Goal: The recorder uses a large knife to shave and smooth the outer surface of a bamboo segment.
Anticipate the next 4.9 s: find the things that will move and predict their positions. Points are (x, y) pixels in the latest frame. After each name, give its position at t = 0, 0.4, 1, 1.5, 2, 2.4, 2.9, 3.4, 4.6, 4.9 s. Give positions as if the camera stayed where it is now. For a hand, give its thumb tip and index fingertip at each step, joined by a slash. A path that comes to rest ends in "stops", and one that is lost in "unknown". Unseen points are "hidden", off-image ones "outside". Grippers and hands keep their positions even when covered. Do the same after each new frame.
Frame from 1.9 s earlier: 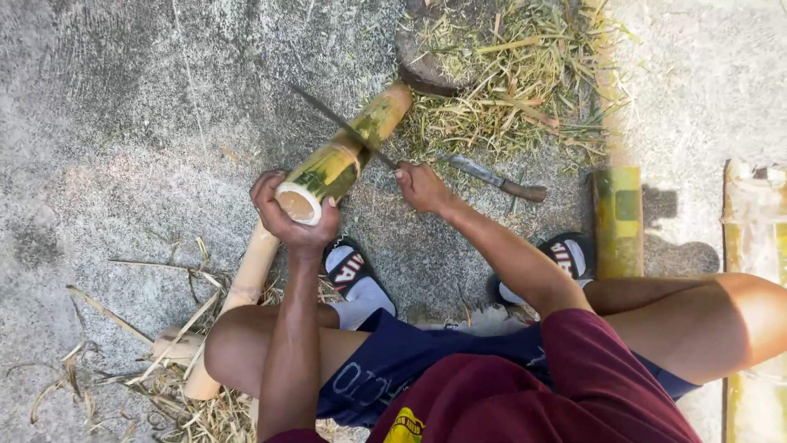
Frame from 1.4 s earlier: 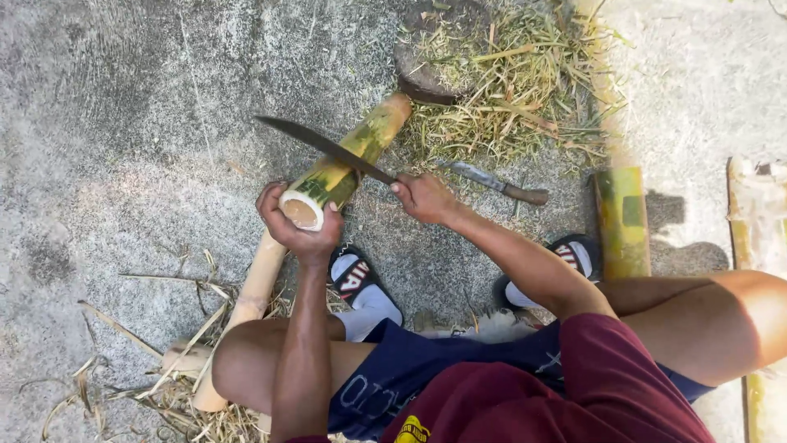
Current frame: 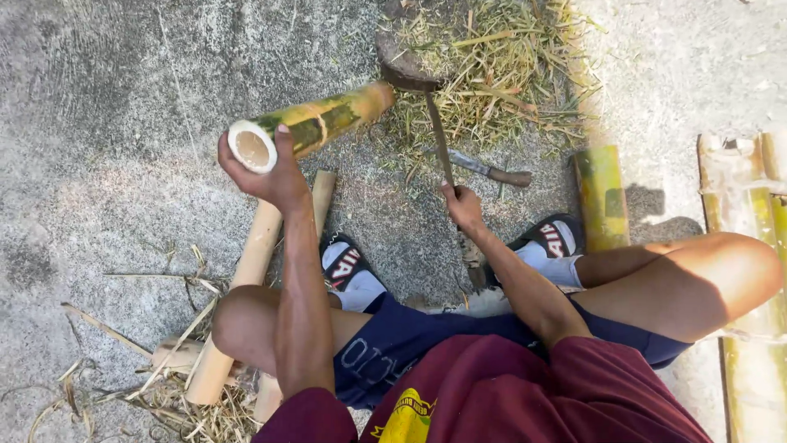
partly shaved green bamboo segment: (314, 122) (326, 119) (372, 148) (375, 144) (368, 142) (367, 144) (369, 151) (366, 143) stops
large dark machete: (444, 154) (465, 163) (355, 154) (358, 155) (346, 144) (336, 170) (370, 140) (349, 157) (378, 139) (351, 139)
left hand: (281, 131)/(226, 130) (303, 139)/(236, 111) (371, 194)/(332, 158) (378, 194)/(339, 162) (367, 189)/(323, 157) (365, 195)/(320, 162) (365, 197)/(327, 164) (364, 191)/(312, 154) (379, 210)/(313, 161) (374, 203)/(312, 155)
right hand: (442, 185)/(449, 202) (466, 187)/(456, 194) (409, 204)/(411, 215) (406, 203)/(408, 208) (403, 191)/(406, 199) (400, 196)/(402, 202) (410, 173)/(414, 196) (403, 197)/(406, 205) (411, 168)/(412, 194) (401, 182)/(403, 192)

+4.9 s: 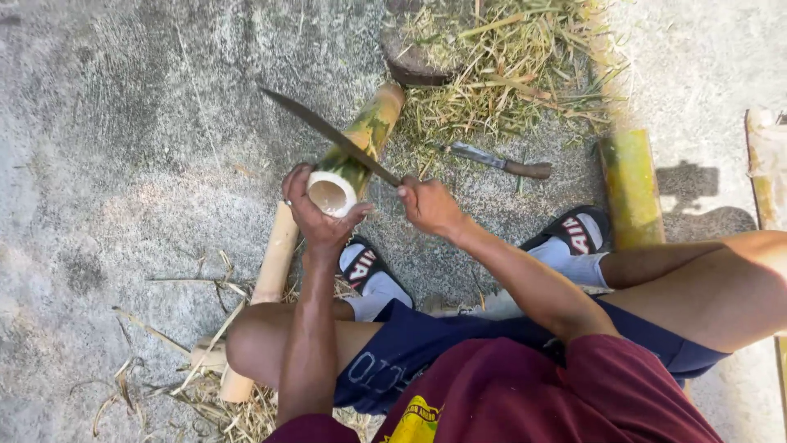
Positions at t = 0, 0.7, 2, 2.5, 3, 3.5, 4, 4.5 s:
partly shaved green bamboo segment: (359, 148) (361, 155) (363, 149) (363, 150) (361, 152) (333, 142) (341, 128) (324, 133)
large dark machete: (348, 146) (351, 142) (351, 139) (339, 157) (382, 129) (431, 145) (433, 146) (463, 153)
left hand: (372, 211)/(306, 170) (363, 207)/(308, 175) (373, 206)/(319, 171) (375, 208)/(319, 170) (371, 207)/(316, 168) (319, 162)/(269, 148) (351, 157)/(296, 128) (329, 141)/(264, 121)
right hand: (401, 185)/(407, 193) (403, 179)/(407, 191) (403, 184)/(407, 191) (403, 189)/(409, 200) (413, 162)/(418, 188) (453, 186)/(457, 203) (456, 171)/(449, 200) (461, 185)/(446, 193)

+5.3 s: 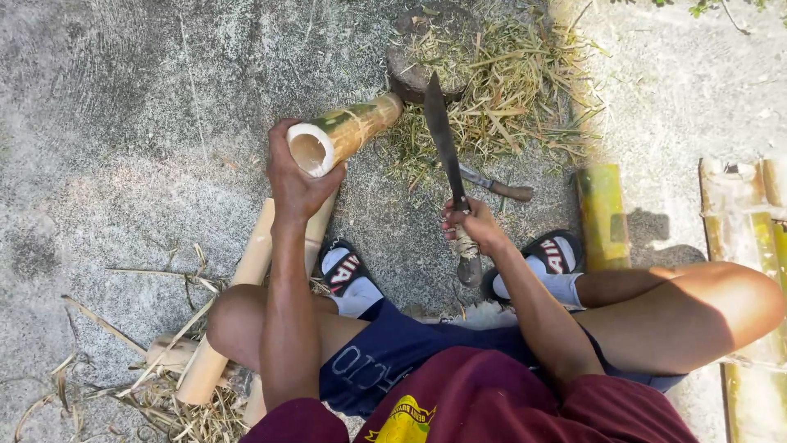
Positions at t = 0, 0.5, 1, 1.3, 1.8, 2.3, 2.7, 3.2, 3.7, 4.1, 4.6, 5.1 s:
partly shaved green bamboo segment: (347, 129) (366, 139) (367, 139) (371, 137) (373, 139) (369, 138) (369, 139) (365, 143) (369, 142) (368, 142) (369, 141) (368, 148)
large dark machete: (449, 160) (378, 138) (358, 148) (364, 148) (347, 160) (358, 148) (347, 160) (384, 141) (350, 159) (360, 146) (344, 164) (381, 134)
left hand: (342, 165)/(296, 120) (365, 183)/(329, 143) (368, 182)/(333, 146) (369, 187)/(335, 146) (371, 191)/(336, 151) (365, 184)/(326, 145) (364, 184)/(328, 149) (361, 190)/(328, 155) (365, 188)/(330, 153) (362, 189)/(329, 152) (365, 190)/(333, 157) (367, 197)/(336, 160)
right hand: (449, 214)/(447, 204) (414, 218)/(426, 215) (408, 232)/(424, 227) (422, 225)/(429, 225) (417, 219)/(420, 217) (423, 217)/(428, 215) (421, 221)/(424, 216) (435, 213)/(437, 210) (430, 210)/(432, 205) (433, 207)/(436, 204) (434, 210)/(436, 205) (447, 205)/(447, 201)

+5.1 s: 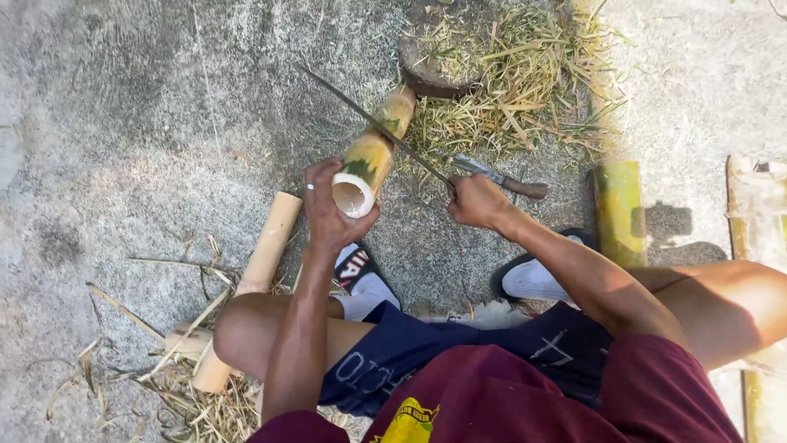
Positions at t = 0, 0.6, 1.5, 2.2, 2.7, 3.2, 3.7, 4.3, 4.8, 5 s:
partly shaved green bamboo segment: (373, 151) (373, 153) (372, 151) (366, 140) (363, 135) stops
large dark machete: (387, 133) (373, 153) (367, 155) (334, 144) (337, 136) (356, 131) (336, 143) (359, 129) (344, 138) (391, 127)
left hand: (371, 201)/(339, 165) (366, 204)/(336, 170) (362, 199)/(332, 165) (363, 181)/(316, 151) (360, 181)/(312, 144) (359, 181)/(316, 145) (359, 181)/(308, 144) (357, 179)/(311, 143) stops
right hand: (455, 206)/(455, 202) (450, 207)/(452, 203) (455, 208)/(457, 203) (412, 221)/(415, 216) (418, 221)/(424, 217) (419, 211)/(422, 207) (418, 214)/(421, 209) (424, 209)/(427, 206) (420, 214)/(424, 209) (433, 207)/(435, 202)

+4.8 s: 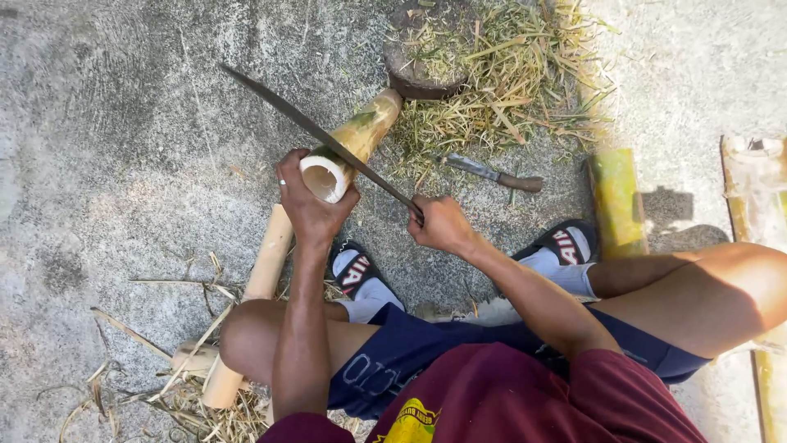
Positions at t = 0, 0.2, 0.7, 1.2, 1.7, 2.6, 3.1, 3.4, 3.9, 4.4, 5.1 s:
partly shaved green bamboo segment: (353, 143) (350, 145) (335, 144) (350, 146) (349, 147) (350, 153) (348, 148) (351, 150) (348, 147) (346, 156) (342, 144)
large dark machete: (337, 148) (382, 135) (411, 150) (319, 157) (330, 151) (381, 141) (327, 150) (337, 141) (360, 139) (355, 141) (401, 139)
left hand: (351, 186)/(306, 151) (349, 181)/(304, 149) (338, 169)/(268, 139) (350, 189)/(302, 154) (347, 184)/(298, 157) (352, 191)/(305, 160) (347, 179)/(303, 153) (349, 189)/(311, 155) (346, 191)/(306, 155) (345, 195)/(303, 158) (350, 173)/(289, 144)
right hand: (416, 218)/(419, 213) (428, 211)/(430, 205) (444, 224)/(447, 219) (406, 228)/(409, 224) (409, 225)/(412, 221) (426, 214)/(431, 209) (415, 221)/(416, 217) (419, 220)/(421, 218) (417, 215)/(421, 212) (417, 209)/(419, 204) (435, 224)/(439, 218)

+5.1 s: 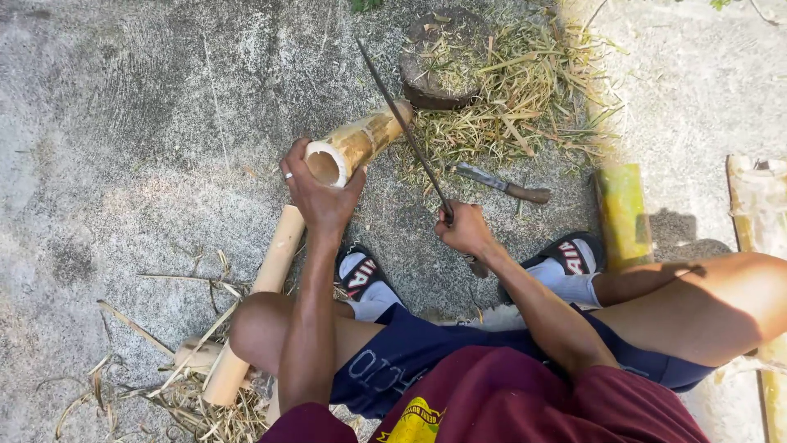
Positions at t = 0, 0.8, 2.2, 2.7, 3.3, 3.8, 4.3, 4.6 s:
large dark machete: (411, 140) (340, 141) (370, 133) (378, 146) (376, 136) (355, 143) (350, 152) (339, 160)
left hand: (361, 170)/(304, 138) (364, 183)/(312, 148) (361, 183)/(311, 144) (362, 186)/(318, 148) (363, 188)/(320, 151) (362, 185)/(310, 148) (363, 191)/(324, 151) (362, 189)/(316, 149)
right hand: (441, 225)/(445, 220) (414, 220)/(418, 216) (429, 220)/(429, 214) (430, 226)/(433, 222) (428, 220)/(431, 216) stops

